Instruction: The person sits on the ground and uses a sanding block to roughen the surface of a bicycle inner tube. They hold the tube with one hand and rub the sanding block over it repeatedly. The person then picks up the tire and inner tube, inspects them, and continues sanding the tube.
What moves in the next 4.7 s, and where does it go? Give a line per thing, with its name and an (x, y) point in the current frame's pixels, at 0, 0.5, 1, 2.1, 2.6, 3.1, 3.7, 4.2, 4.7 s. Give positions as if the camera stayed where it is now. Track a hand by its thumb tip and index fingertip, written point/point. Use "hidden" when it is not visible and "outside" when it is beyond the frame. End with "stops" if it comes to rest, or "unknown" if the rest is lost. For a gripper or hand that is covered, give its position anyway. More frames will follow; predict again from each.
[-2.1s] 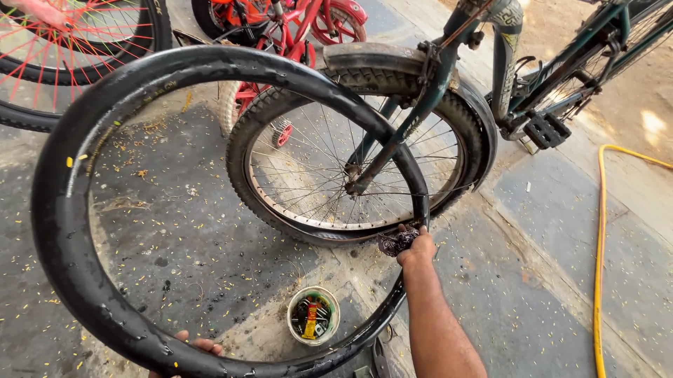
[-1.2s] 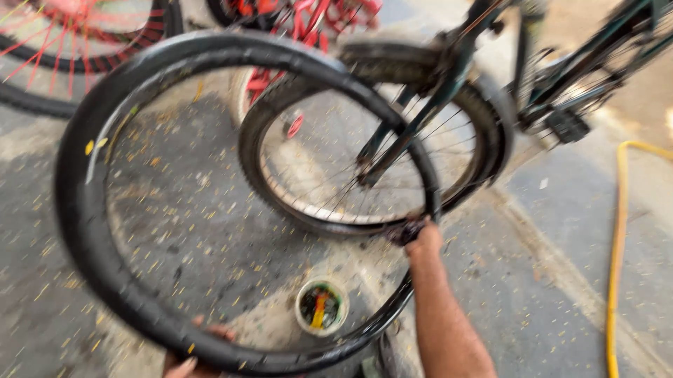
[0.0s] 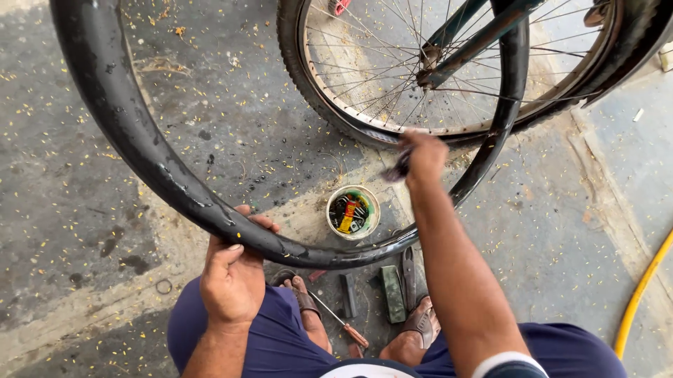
black bicycle inner tube: (200, 205) (224, 243) (260, 253) (435, 207) (403, 139) (460, 145) (574, 157) (469, 262) (423, 267)
purple patterned rag: (399, 168) (419, 201) (440, 236) hidden hidden hidden (508, 299) (603, 336) (511, 318)
small white stick: hidden hidden hidden hidden hidden hidden (611, 109) (466, 280) hidden
left hand: (235, 249)/(244, 208) (215, 261)/(215, 215) (293, 277)/(283, 244) (462, 32)/(460, 70) outside unknown
right hand: (421, 122)/(417, 123) (400, 249)/(403, 245) (425, 226)/(423, 207) unknown

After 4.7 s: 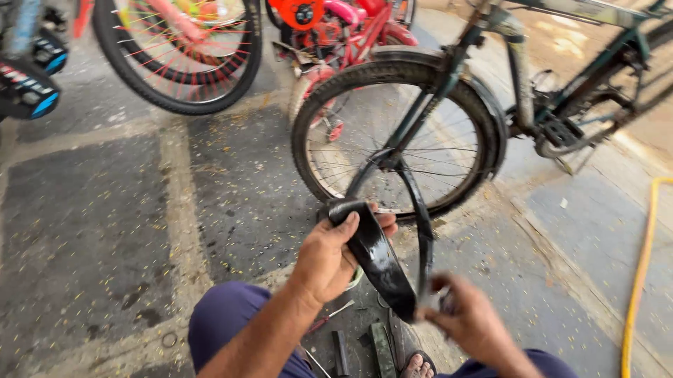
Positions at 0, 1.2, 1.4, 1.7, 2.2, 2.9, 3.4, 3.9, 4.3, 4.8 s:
black bicycle inner tube: (375, 252) (413, 249) (401, 250) (392, 232) (390, 247) (385, 255) (390, 252) (383, 251) (388, 223) (373, 228)
purple patterned rag: (447, 305) (448, 295) (448, 292) (412, 322) (430, 231) (412, 276) (447, 275) (416, 255) (394, 241) hidden
small white stick: hidden (424, 263) (429, 300) (405, 339) hidden hidden hidden hidden hidden hidden
left hand: (351, 214)/(373, 208) (409, 214)/(427, 214) (398, 196)/(416, 204) (392, 183)/(406, 193) (361, 192)/(402, 211) (349, 220)/(404, 237) (386, 269)/(399, 239) (351, 225)/(392, 232) (351, 217)/(401, 219) (370, 248)/(418, 241)
right hand: (428, 300)/(438, 278) (429, 282)/(434, 274) (429, 301)/(440, 298) (402, 330)/(412, 323) (419, 259)/(431, 249) (416, 308)/(395, 287) (442, 288)/(453, 267) (388, 310)/(382, 294) (402, 288)/(392, 269) (406, 237)/(404, 228)

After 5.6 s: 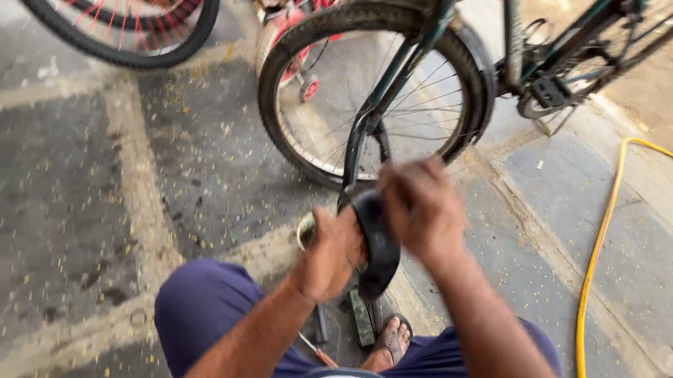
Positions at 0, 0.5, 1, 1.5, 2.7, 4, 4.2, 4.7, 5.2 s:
black bicycle inner tube: (376, 233) (361, 190) (364, 199) (355, 203) (358, 197) (313, 249) (310, 235) stops
purple patterned rag: hidden (370, 209) (378, 235) (372, 260) (376, 216) (347, 235) (394, 267) (334, 354) (334, 354)
left hand: (310, 214)/(384, 197) (292, 197)/(377, 186) (276, 193)/(363, 168) (277, 187)/(358, 170) (297, 211)/(368, 188) (308, 273)/(312, 244) (309, 260)/(308, 227) (308, 266)/(307, 231) (303, 270)/(300, 235)
right hand: (385, 188)/(386, 180) (375, 249)/(375, 234) (374, 264)/(375, 248) (373, 261)/(371, 246) (388, 246)/(381, 232) (351, 210)/(346, 230) (388, 251)/(381, 257) (334, 331)/(346, 325) (363, 311)/(367, 292)

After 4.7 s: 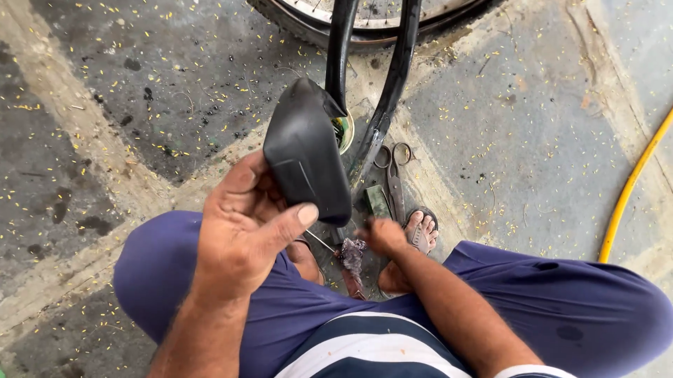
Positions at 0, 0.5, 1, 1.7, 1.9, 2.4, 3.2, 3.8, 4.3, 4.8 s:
black bicycle inner tube: (307, 152) (300, 149) (349, 155) (344, 123) (350, 123) (362, 143) (439, 160) (440, 151) (447, 160) (431, 142)
green sanding block: (379, 203) (379, 203) (432, 166) (399, 150) (409, 161) (424, 161) (551, 125) (515, 116) (535, 158) (479, 176)
left hand: (308, 212)/(297, 151) (301, 217)/(288, 154) (350, 208)/(347, 156) (378, 191)/(371, 147) (380, 190)/(375, 147) (375, 193)/(382, 150) (437, 209)/(444, 195) (441, 216)/(458, 200) (440, 209)/(446, 196) (443, 213)/(462, 193)
right hand: (350, 227)/(362, 217) (382, 203)/(385, 180) (424, 171)/(430, 149) (380, 216)/(412, 172) (387, 210)/(413, 167) (402, 204)/(436, 153) (510, 156)/(574, 109) (496, 166)/(559, 118) (505, 175)/(580, 135) (469, 202)/(522, 158)

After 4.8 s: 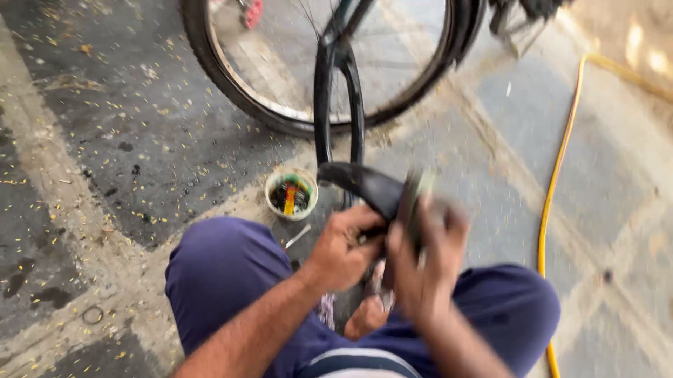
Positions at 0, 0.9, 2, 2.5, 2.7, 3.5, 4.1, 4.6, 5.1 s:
black bicycle inner tube: (370, 187) (386, 199) (385, 200) (376, 192) (387, 200) (375, 187) (383, 198) (366, 181) (371, 184)
green sanding block: (410, 215) (450, 194) (443, 206) (419, 208) (446, 195) (409, 227) (450, 161) (396, 225) (420, 168)
right hand: (401, 225)/(425, 189) (425, 209)/(457, 181) (426, 198)/(459, 168) (401, 223)/(428, 189) (419, 208)/(444, 183) (410, 215)/(430, 186) (415, 195)/(445, 161) (402, 213)/(421, 179) (405, 205)/(430, 172)

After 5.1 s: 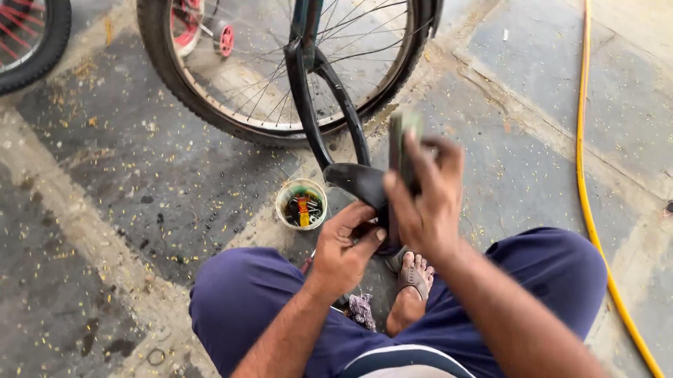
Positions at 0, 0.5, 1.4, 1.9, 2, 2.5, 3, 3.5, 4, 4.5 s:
black bicycle inner tube: (363, 184) (374, 189) (369, 186) (378, 190) (366, 181) (368, 185) (381, 191) (369, 183) (383, 189) (370, 182)
green sanding block: (404, 158) (423, 175) (409, 172) (432, 156) (399, 220) (408, 168) (438, 169) (408, 215) (438, 149) (412, 227)
left hand: (383, 231)/(385, 217) (383, 231)/(385, 211) (384, 231)/(388, 218) (381, 228)/(383, 217) (382, 231)/(385, 219) (384, 228)/(386, 221) (388, 230)/(391, 221) (391, 232)/(396, 219) stops
right hand: (399, 197)/(413, 160) (406, 194)/(421, 158) (404, 195)/(420, 161) (407, 191)/(423, 160) (402, 206)/(410, 180) (401, 192)/(417, 156) (425, 190)/(444, 158) (406, 204)/(420, 169) (419, 187)/(441, 151) (419, 206)/(425, 178)

